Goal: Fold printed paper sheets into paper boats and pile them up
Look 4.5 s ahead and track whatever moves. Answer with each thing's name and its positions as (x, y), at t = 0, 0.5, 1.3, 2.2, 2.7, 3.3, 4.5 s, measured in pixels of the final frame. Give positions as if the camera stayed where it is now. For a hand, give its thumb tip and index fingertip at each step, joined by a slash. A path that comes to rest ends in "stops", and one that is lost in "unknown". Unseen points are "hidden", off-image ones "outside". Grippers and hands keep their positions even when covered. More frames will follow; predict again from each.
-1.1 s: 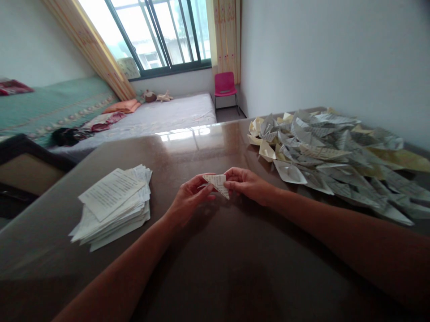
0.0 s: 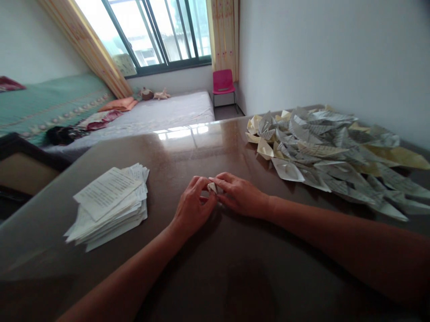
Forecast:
folded printed paper boat: (212, 187) (216, 187) (219, 191) (222, 193) (222, 193) (223, 191) (218, 188)
left hand: (215, 194)/(216, 190) (218, 192)/(214, 186) (212, 193)/(212, 189) (218, 203)/(222, 204) (216, 203)/(223, 195) (220, 210)/(228, 202) (214, 189)/(217, 187)
right hand: (219, 197)/(207, 182) (221, 193)/(215, 190) (226, 190)/(221, 186) (233, 191)/(226, 192) (230, 193)/(215, 190) (233, 194)/(222, 190) (221, 188)/(222, 186)

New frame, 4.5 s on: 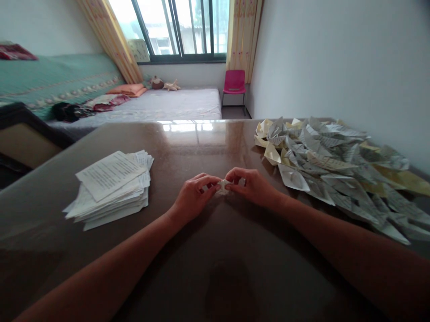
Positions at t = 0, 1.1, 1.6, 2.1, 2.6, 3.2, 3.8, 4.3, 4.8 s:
folded printed paper boat: (223, 186) (219, 173) (222, 173) (226, 179) (226, 179) (226, 180) (222, 182) (220, 180) (330, 130)
left hand: (219, 186)/(222, 184) (211, 180)/(213, 170) (212, 177)/(208, 181) (218, 186)/(212, 190) (218, 183)/(211, 188) (210, 189)/(211, 190) (211, 187)/(216, 190) (211, 189)/(217, 191) (210, 190)/(225, 185)
right hand: (226, 186)/(227, 184) (234, 169)/(234, 171) (236, 167)/(235, 170) (225, 186)/(225, 178) (226, 182)/(228, 180) (230, 187)/(229, 175) (231, 184)/(234, 181) (220, 181)/(222, 180) (334, 141)/(330, 146)

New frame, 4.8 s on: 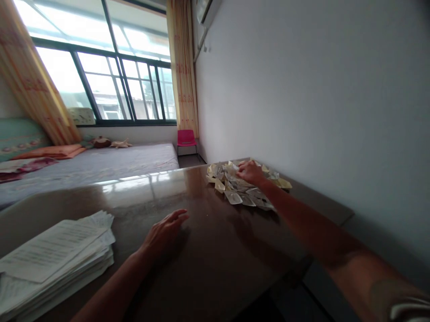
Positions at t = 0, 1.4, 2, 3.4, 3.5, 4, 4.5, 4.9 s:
paper sheet with lines of text: (50, 248) (50, 248) (50, 248) (68, 264) (68, 264) (61, 269) (71, 260) (63, 262)
left hand: (178, 224)/(189, 216) (66, 247)/(62, 243) (26, 266)/(18, 264) (32, 269)/(34, 258) (32, 270)/(34, 258) (34, 269)/(36, 260) (35, 268)/(37, 260) (30, 269)/(36, 258)
right hand: (239, 172)/(240, 175) (209, 223)/(204, 227) (177, 239)/(175, 238) (73, 271)/(81, 262) (75, 269)/(81, 262) (50, 297)/(63, 272) unknown

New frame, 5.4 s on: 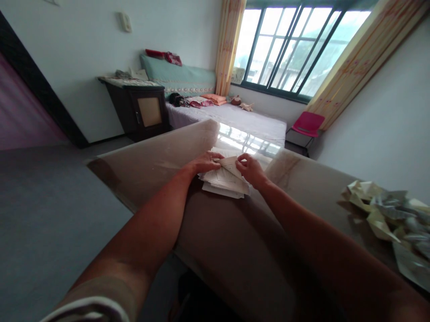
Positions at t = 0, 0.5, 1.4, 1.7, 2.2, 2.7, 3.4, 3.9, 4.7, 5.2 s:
printed paper sheet with grey picture: hidden (221, 175) (232, 161) (268, 176) (313, 212) (318, 211) (309, 204) (306, 204) (307, 205) (312, 204)
paper sheet with lines of text: (230, 165) (232, 151) (233, 149) (231, 165) stops
left hand: (220, 166)/(224, 163) (219, 156)/(222, 155) (219, 153)/(222, 153) (218, 165)/(224, 166) (244, 163)/(249, 162) (304, 216)/(298, 216) (297, 205)/(301, 206) (295, 206)/(300, 206) (297, 218)/(309, 216) (293, 217)/(311, 217)
right hand: (235, 163)/(236, 163) (231, 182)/(227, 174) (249, 169)/(247, 171) (287, 188)/(286, 191) (313, 228)/(314, 225) (339, 239)/(327, 225) (319, 210)/(324, 193) (320, 209)/(315, 208) (319, 210)/(314, 208) (326, 232)/(313, 225)

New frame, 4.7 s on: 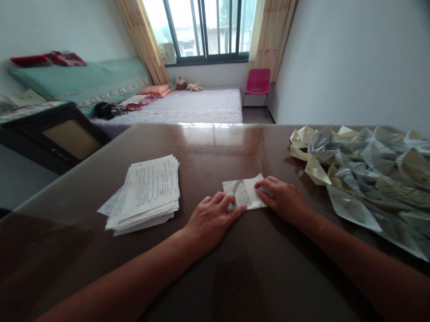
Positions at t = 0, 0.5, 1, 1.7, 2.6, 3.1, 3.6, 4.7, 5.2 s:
printed paper sheet with grey picture: (244, 193) (246, 191) (247, 192) (241, 198) (250, 203) stops
left hand: (233, 217)/(246, 207) (230, 217)/(248, 207) (232, 214)/(240, 206) (235, 217)/(243, 213) (223, 215)/(235, 218) (221, 216)/(234, 217) (243, 237)/(250, 207) (240, 236)/(248, 212) (234, 219)/(235, 209)
right hand: (259, 191)/(257, 188) (263, 220)/(254, 212) (274, 206)/(270, 207) (257, 218)/(255, 218) (265, 206)/(272, 210) (262, 205)/(267, 206) (261, 203)/(265, 205) (263, 230)/(257, 225) (263, 223)/(262, 224)

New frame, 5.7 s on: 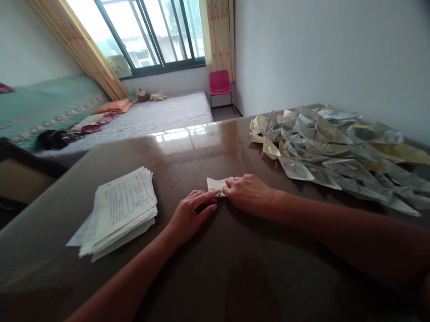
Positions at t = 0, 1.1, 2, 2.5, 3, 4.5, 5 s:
printed paper sheet with grey picture: (217, 186) (212, 177) (217, 190) (214, 190) (214, 190) stops
left hand: (215, 205)/(219, 190) (203, 194)/(207, 188) (215, 207)/(217, 204) (204, 207)/(215, 204) (204, 208)/(212, 205) (204, 210)/(219, 201) (207, 208)/(212, 194)
right hand: (229, 196)/(229, 197) (222, 178)/(222, 164) (222, 201)/(221, 185) (224, 207)/(229, 208) (224, 194)/(233, 195) (238, 207)/(237, 211) (231, 186)/(231, 188)

